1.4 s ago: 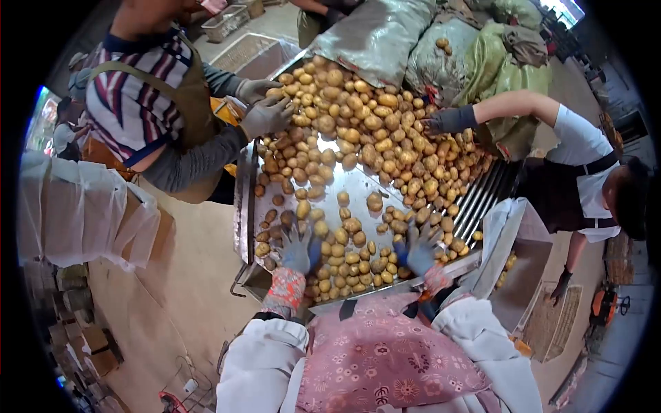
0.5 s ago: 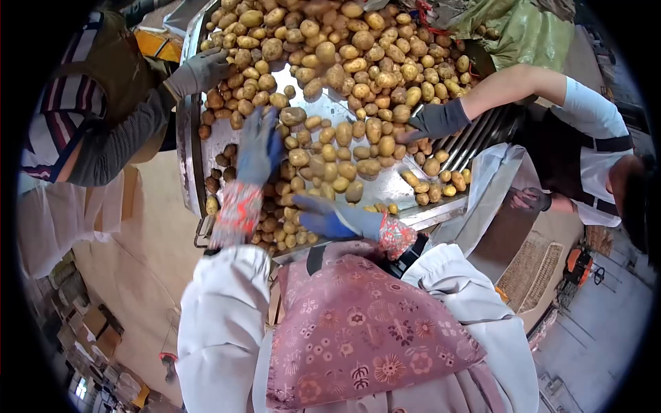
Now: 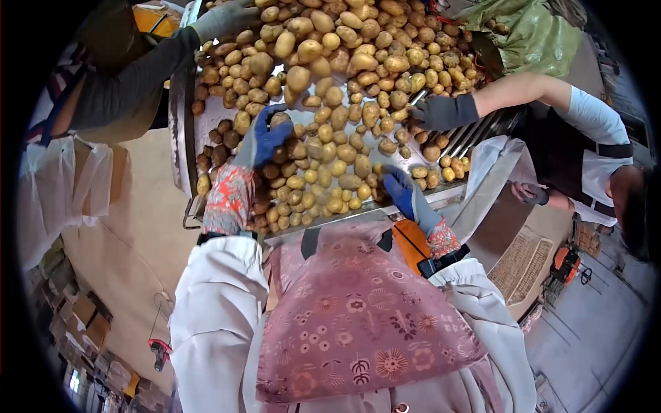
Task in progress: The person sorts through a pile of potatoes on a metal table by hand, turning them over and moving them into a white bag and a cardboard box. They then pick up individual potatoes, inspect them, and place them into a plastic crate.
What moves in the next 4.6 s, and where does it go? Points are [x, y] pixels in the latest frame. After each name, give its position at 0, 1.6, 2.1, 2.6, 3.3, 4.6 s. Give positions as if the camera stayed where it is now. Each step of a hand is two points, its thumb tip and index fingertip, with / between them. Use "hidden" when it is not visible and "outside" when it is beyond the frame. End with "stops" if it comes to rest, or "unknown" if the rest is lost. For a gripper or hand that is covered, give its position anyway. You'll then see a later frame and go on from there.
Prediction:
small brownish potato: hidden [322, 201] [382, 217] [422, 229] hidden hidden
left hand: [288, 126]/[285, 109] [333, 211]/[318, 199] [327, 200]/[318, 203] [307, 167]/[317, 169] [268, 176]/[276, 173] [267, 180]/[275, 174]
right hand: [384, 179]/[382, 170] [323, 219]/[319, 188] [323, 217]/[323, 186] [431, 215]/[418, 221] [438, 205]/[428, 209] [431, 199]/[425, 189]

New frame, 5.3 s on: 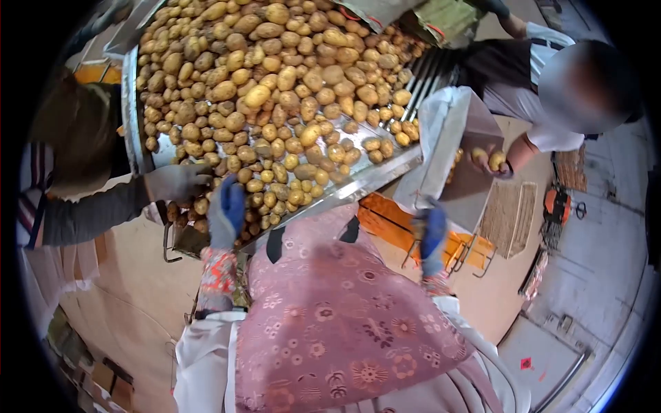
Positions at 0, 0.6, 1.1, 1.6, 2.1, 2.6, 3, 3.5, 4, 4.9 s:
round yellow potato: hidden hidden [314, 98] [334, 138] [356, 185] [466, 201] hidden hidden hidden hidden
pair of brown potatoes: hidden hidden hidden hidden [286, 174] [474, 183] hidden hidden hidden hidden
left hand: [237, 188]/[234, 178] [318, 150]/[319, 144] [257, 144]/[251, 119] [252, 146]/[252, 133] [301, 200]/[297, 165] [457, 209]/[478, 187] [303, 141]/[302, 115] [269, 141]/[252, 118] [253, 115]/[259, 98] [262, 167]/[281, 133]
right hand: [436, 208]/[429, 197] [277, 99]/[273, 75] [305, 89]/[301, 88] [274, 104]/[282, 95] [328, 170]/[323, 158] [452, 206]/[465, 196] [404, 144]/[420, 127] [271, 106]/[262, 81] [311, 160]/[302, 150] [245, 194]/[224, 186]

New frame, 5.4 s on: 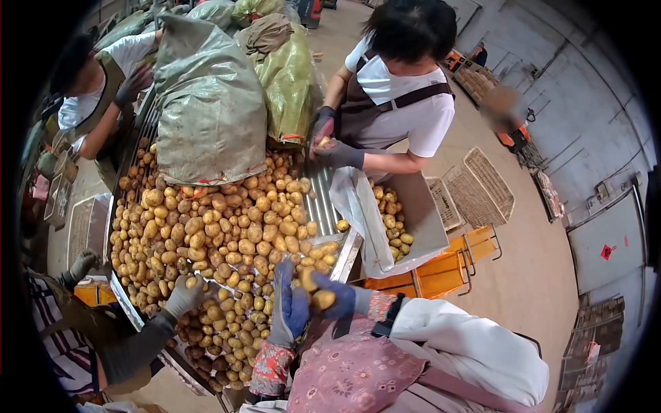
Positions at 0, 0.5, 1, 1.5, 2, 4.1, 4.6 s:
left hand: [296, 291]/[295, 270] [283, 340]/[275, 323] [269, 368]/[254, 354] [212, 325]/[196, 320] [216, 328]/[202, 320] [264, 332]/[238, 319] [243, 314]/[210, 299]
right hand: [317, 274]/[301, 285] [337, 270]/[323, 260] [295, 315]/[283, 314] [256, 318]/[243, 313] [228, 302]/[220, 294] [405, 232]/[389, 226] [281, 303]/[270, 277]

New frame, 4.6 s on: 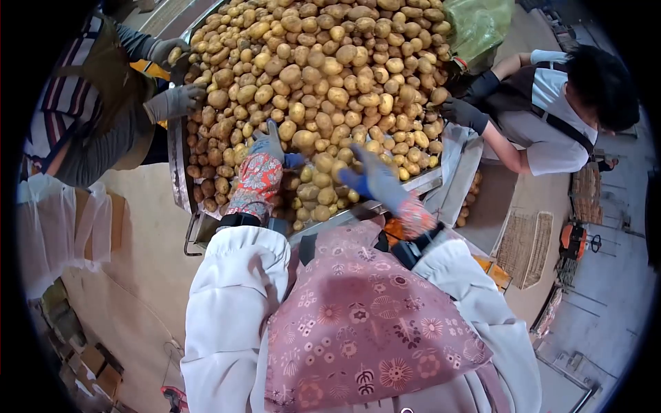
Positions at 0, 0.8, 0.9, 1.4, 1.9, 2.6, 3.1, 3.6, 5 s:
handful of yellow potatoes: hidden [307, 136] [275, 148] [413, 196] hidden hidden hidden hidden hidden
left hand: [290, 156]/[271, 120] [285, 153]/[274, 148] [284, 149]/[273, 141] [418, 201]/[419, 169] [325, 216]/[328, 192] [257, 148]/[252, 132] [271, 156]/[271, 150] [330, 216]/[331, 193] [333, 172]/[326, 155]
right hand: [343, 171]/[352, 141] [304, 141]/[314, 127] [291, 140]/[306, 128] [414, 192]/[409, 177] [356, 197]/[358, 182] [290, 139]/[293, 111] [368, 167]/[363, 161] [350, 190]/[354, 172] [350, 193]/[343, 164]

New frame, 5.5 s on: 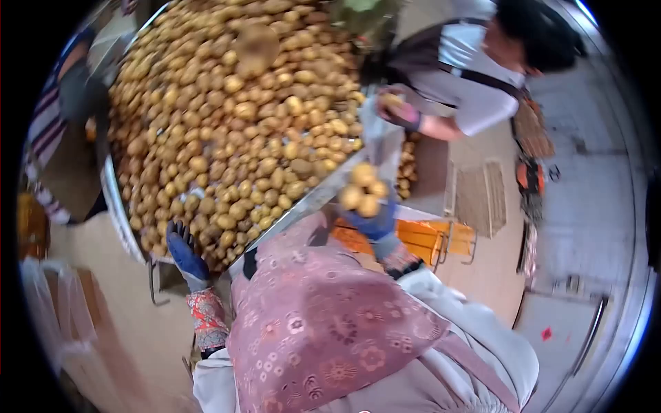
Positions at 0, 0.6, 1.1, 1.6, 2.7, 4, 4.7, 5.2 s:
oval yellow potato: hidden hidden hidden hidden hidden [324, 191] [276, 183] [298, 195]
left hand: [173, 231]/[175, 217] [228, 234]/[220, 215] [221, 200]/[208, 180] [194, 213]/[185, 202] [148, 152]/[139, 141] [171, 190]/[159, 173] [200, 213]/[182, 192] [214, 257]/[205, 240]
right hand: [352, 196]/[357, 185] [272, 211]/[264, 196] [241, 204]/[234, 198] [284, 195]/[282, 181] [268, 155]/[273, 141] [333, 192]/[316, 176] [275, 192]/[272, 179] [290, 201]/[286, 189]

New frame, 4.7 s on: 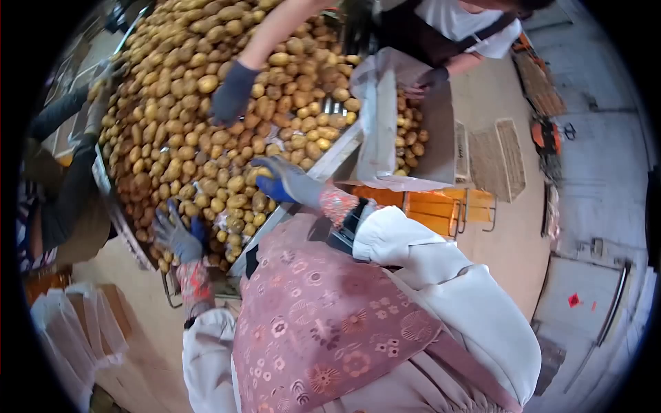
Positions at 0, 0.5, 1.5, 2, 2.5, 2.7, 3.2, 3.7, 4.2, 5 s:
oval yellow potato: [262, 173] [288, 182] [412, 153] hidden hidden hidden hidden hidden hidden hidden
left hand: [198, 215]/[177, 199] [216, 256]/[205, 240] [202, 243]/[191, 228] [227, 248]/[222, 228] [179, 228]/[168, 219] [179, 258]/[175, 255] [176, 259]/[170, 252] [162, 203]/[156, 188] [176, 187]/[165, 170] [223, 192]/[224, 172]
right hand: [262, 183]/[259, 170] [280, 189]/[276, 177] [416, 152]/[392, 142] [247, 205]/[234, 196] [217, 218]/[212, 213] [262, 212]/[249, 208] [248, 209]/[234, 202] [245, 197]/[237, 191] [225, 165]/[222, 159] [241, 190]/[234, 192]

